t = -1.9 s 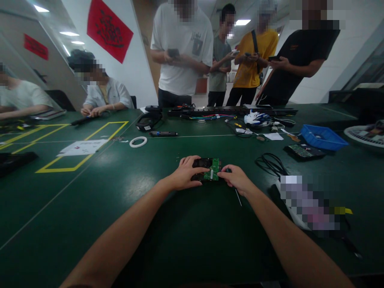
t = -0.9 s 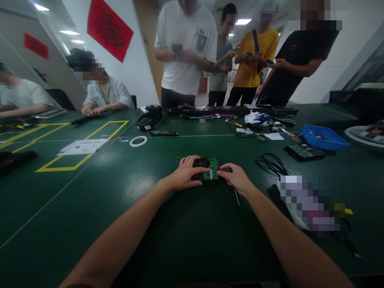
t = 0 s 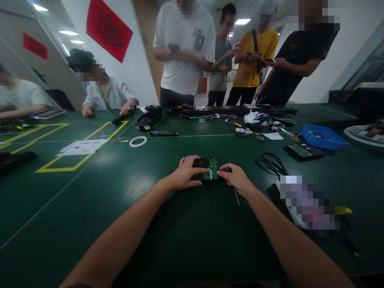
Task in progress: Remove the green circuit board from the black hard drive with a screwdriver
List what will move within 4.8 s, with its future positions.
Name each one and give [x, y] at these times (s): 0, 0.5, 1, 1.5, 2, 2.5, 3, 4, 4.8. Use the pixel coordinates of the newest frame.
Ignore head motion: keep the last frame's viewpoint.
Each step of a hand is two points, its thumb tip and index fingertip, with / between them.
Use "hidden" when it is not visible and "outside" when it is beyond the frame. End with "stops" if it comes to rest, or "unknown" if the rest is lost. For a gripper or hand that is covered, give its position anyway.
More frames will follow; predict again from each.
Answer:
right hand: [217, 172]/[219, 169] [217, 172]/[219, 169] [217, 172]/[219, 169] [216, 173]/[219, 168] [213, 174]/[216, 169] [214, 174]/[216, 170] [220, 171]/[221, 161] [219, 175]/[209, 165] [219, 172]/[209, 164]

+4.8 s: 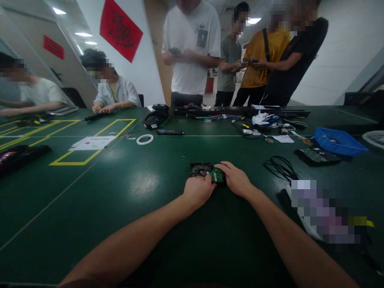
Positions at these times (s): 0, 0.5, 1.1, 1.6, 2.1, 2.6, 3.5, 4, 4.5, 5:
black hard drive with green circuit board: [207, 174] [209, 173] [210, 173] [211, 173] [212, 175] [213, 165] [215, 169] stops
left hand: [214, 184]/[208, 180] [212, 175]/[207, 160] [209, 170]/[208, 163] [208, 170]/[208, 163] [215, 192]/[213, 166] [203, 169]/[202, 160] [215, 183]/[209, 167] [211, 181]/[211, 165] [205, 172]/[210, 166] [203, 172]/[209, 166]
right hand: [226, 173]/[215, 165] [227, 175]/[216, 167] [226, 177]/[215, 168] [226, 176]/[216, 165] [225, 174]/[216, 172] [232, 177]/[222, 168] [230, 171]/[227, 161] [236, 171]/[231, 166] [233, 167]/[232, 170] [232, 167]/[232, 170]

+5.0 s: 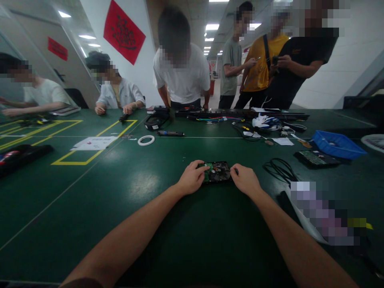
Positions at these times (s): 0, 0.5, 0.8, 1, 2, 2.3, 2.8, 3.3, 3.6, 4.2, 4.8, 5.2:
green-handled screwdriver: hidden hidden hidden hidden hidden hidden hidden hidden hidden hidden [253, 156] [236, 159]
left hand: [203, 173]/[210, 167] [206, 170]/[209, 165] [203, 170]/[207, 164] [203, 171]/[208, 166] [203, 171]/[208, 166] [203, 171]/[207, 167] [203, 171]/[208, 166] [182, 159]/[184, 154] [184, 159]/[183, 159] [184, 160]/[184, 162] [188, 158]/[190, 156] [204, 164]/[204, 159]
right hand: [232, 169]/[232, 172] [231, 167]/[232, 172] [232, 168]/[231, 172] [232, 168]/[233, 173] [231, 168]/[232, 174] [231, 168]/[232, 174] [230, 167]/[232, 174] [230, 167]/[232, 174] [230, 168]/[232, 174] [228, 168]/[228, 169] [247, 156]/[253, 150] [241, 155]/[246, 153]

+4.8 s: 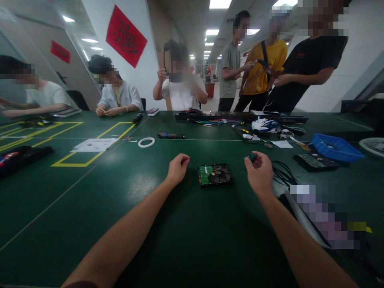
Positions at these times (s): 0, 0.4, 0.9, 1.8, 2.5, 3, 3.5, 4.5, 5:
green-handled screwdriver: [252, 158] [235, 161] [230, 162] [229, 166] [227, 169] [229, 168] [230, 164] [225, 166] [225, 168]
left hand: [188, 160]/[189, 158] [203, 166]/[204, 161] [208, 167]/[207, 164] [204, 166]/[204, 164] [205, 167]/[205, 166] [207, 164]/[205, 162] [215, 165]/[212, 158] [219, 168]/[217, 160] [218, 168]/[217, 161]
right hand: [246, 158]/[252, 152] [240, 157]/[246, 155] [235, 159]/[240, 157] [228, 167]/[230, 163] [232, 163]/[232, 171] [234, 160]/[235, 170] [238, 159]/[233, 165] [232, 169]/[232, 164] [227, 175]/[235, 171]

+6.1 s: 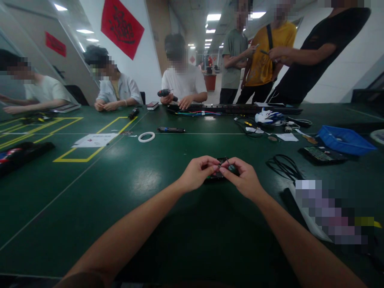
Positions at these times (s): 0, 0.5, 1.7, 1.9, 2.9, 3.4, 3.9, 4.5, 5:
green-handled screwdriver: [229, 167] [230, 167] [215, 159] [215, 159] [213, 162] [213, 163] [214, 162] [224, 143] [231, 147]
left hand: [219, 168]/[221, 164] [220, 169]/[222, 166] [215, 178]/[212, 168] [215, 178]/[213, 168] [214, 178]/[213, 168] [215, 179]/[213, 168] [215, 180]/[213, 168] [215, 180]/[212, 167] [213, 177]/[210, 165]
right hand: [222, 169]/[222, 167] [221, 171]/[219, 170] [214, 160]/[215, 160] [214, 161]/[215, 162] [214, 163]/[216, 165] [215, 165]/[216, 166] [215, 165]/[214, 165] [223, 146]/[226, 139] [235, 143]/[237, 142]

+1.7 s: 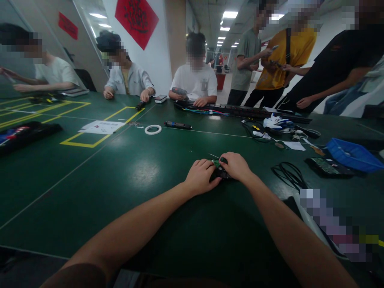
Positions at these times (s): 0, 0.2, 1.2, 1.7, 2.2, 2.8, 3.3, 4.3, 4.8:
black hard drive with green circuit board: [218, 170] [219, 170] [223, 171] [222, 171] [222, 173] [227, 170] [226, 168] stops
green-handled screwdriver: [221, 159] [221, 160] [219, 162] [219, 163] [220, 163] [232, 145] [240, 149] [236, 151] [237, 151]
right hand: [220, 161]/[221, 161] [220, 161]/[221, 162] [221, 163]/[222, 165] [221, 165]/[222, 167] [221, 166]/[220, 165] [232, 147]/[235, 141] [245, 146]/[247, 145] [235, 151]/[246, 142] [236, 152]/[250, 142]

